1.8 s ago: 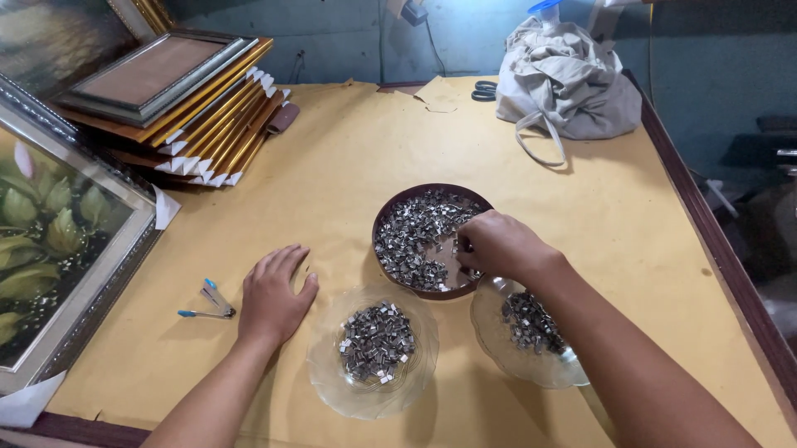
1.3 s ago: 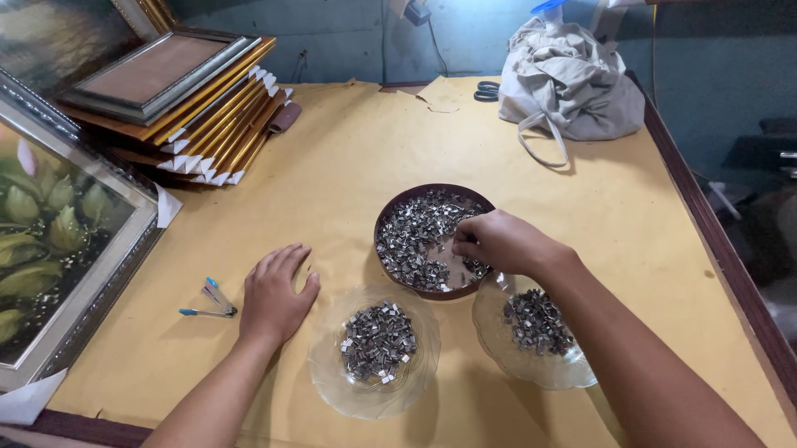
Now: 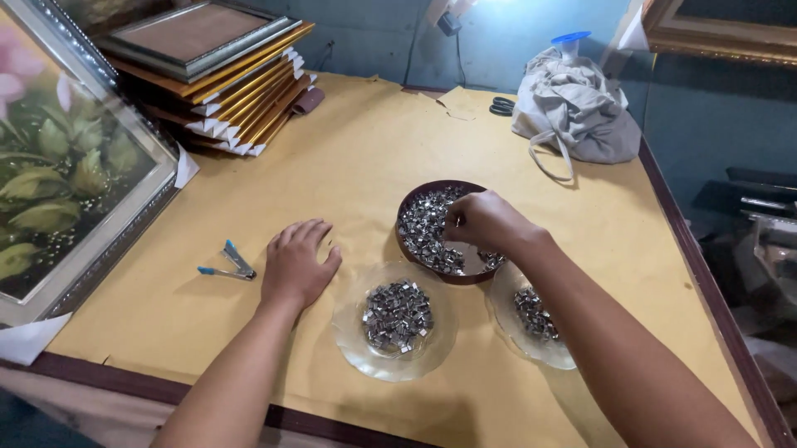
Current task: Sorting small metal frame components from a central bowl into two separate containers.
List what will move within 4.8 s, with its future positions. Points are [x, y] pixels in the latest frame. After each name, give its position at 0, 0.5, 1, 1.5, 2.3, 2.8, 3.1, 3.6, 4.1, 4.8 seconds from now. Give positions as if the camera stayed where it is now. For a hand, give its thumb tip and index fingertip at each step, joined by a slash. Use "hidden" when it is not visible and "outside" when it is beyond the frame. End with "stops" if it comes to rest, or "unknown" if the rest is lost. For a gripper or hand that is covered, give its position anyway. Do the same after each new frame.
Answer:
small silver metal clip: hidden hidden hidden hidden hidden [449, 233] [413, 258] hidden hidden hidden
right hand: [444, 238]/[451, 234] [472, 208]/[475, 202] [463, 221]/[472, 218] [480, 214]/[491, 213] [440, 239]/[442, 233] [447, 232]/[454, 228] [422, 259]/[412, 256] [443, 261]/[430, 254] [467, 241]/[460, 229] [466, 260]/[461, 249]

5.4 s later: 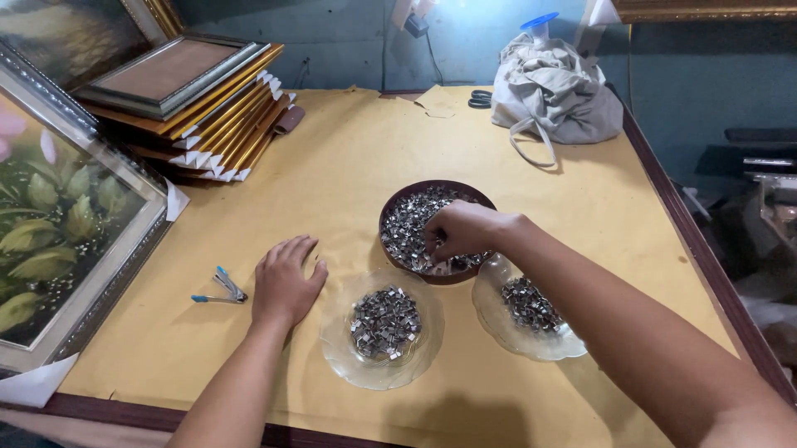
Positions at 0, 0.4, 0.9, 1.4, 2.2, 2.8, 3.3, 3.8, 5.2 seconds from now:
right hand: [434, 260]/[432, 251] [438, 255]/[433, 252] [427, 252]/[424, 247] [427, 244]/[423, 242] [431, 271]/[429, 265] [442, 251]/[448, 247] [443, 259]/[446, 253] [431, 251]/[434, 250] [432, 243]/[440, 238]

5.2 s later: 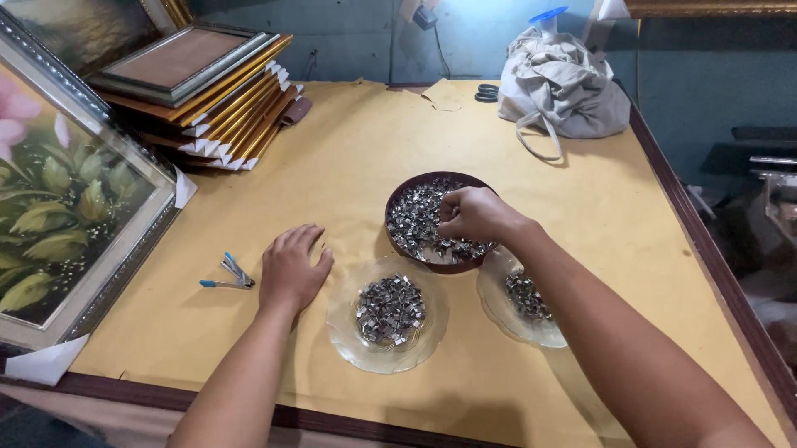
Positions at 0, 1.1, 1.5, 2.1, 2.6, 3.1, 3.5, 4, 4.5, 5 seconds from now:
small silver metal clip: hidden [432, 243] [394, 247] hidden hidden hidden hidden hidden hidden hidden
right hand: [438, 233]/[446, 229] [437, 246]/[445, 242] [400, 245]/[395, 251] [520, 214]/[520, 208] [597, 249]/[592, 231] [608, 250]/[610, 232] stops

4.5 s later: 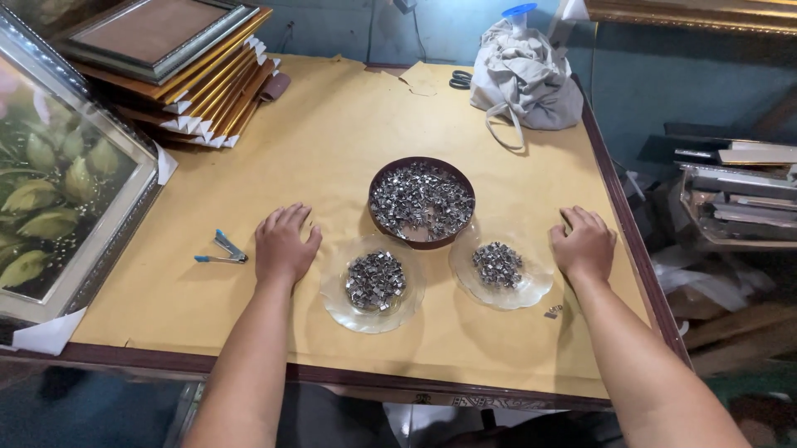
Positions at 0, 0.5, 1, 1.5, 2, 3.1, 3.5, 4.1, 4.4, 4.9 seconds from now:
right hand: [559, 226]/[561, 211] [558, 226]/[561, 211] [560, 226]/[562, 212] [557, 212]/[552, 209] [428, 209]/[426, 205] [420, 203]/[423, 203] [421, 200]/[421, 198] [419, 209]/[420, 205] [431, 196]/[435, 194] [421, 197]/[423, 193]

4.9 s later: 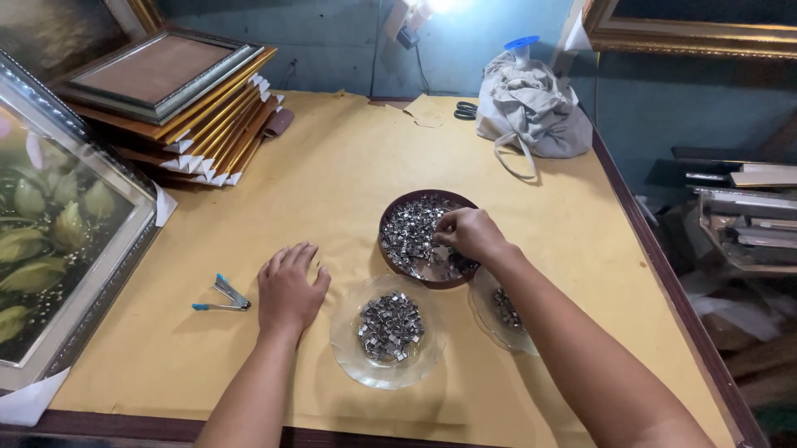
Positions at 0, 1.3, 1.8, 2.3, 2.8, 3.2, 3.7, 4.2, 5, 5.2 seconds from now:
right hand: [434, 237]/[436, 233] [440, 241]/[432, 235] [435, 245]/[431, 241] [442, 223]/[445, 222] [429, 243]/[427, 239] [442, 226]/[443, 231] [430, 239]/[435, 236] [434, 226]/[438, 225] [435, 244]/[444, 243] [444, 227]/[442, 220]

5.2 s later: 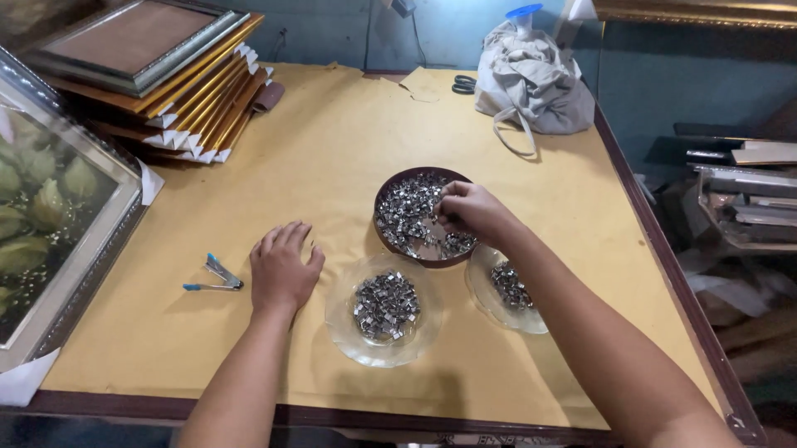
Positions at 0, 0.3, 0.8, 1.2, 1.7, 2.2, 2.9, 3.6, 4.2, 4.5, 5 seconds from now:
small silver metal clip: [440, 205] [410, 223] hidden hidden hidden hidden hidden hidden hidden hidden hidden
right hand: [441, 207]/[439, 199] [421, 209]/[404, 203] [427, 211]/[417, 203] [439, 222]/[427, 214] [423, 236]/[415, 231] [422, 231]/[421, 225] [416, 238]/[413, 234] [431, 200]/[426, 201] [421, 229]/[423, 230] [422, 234]/[419, 231] [418, 211]/[422, 214]

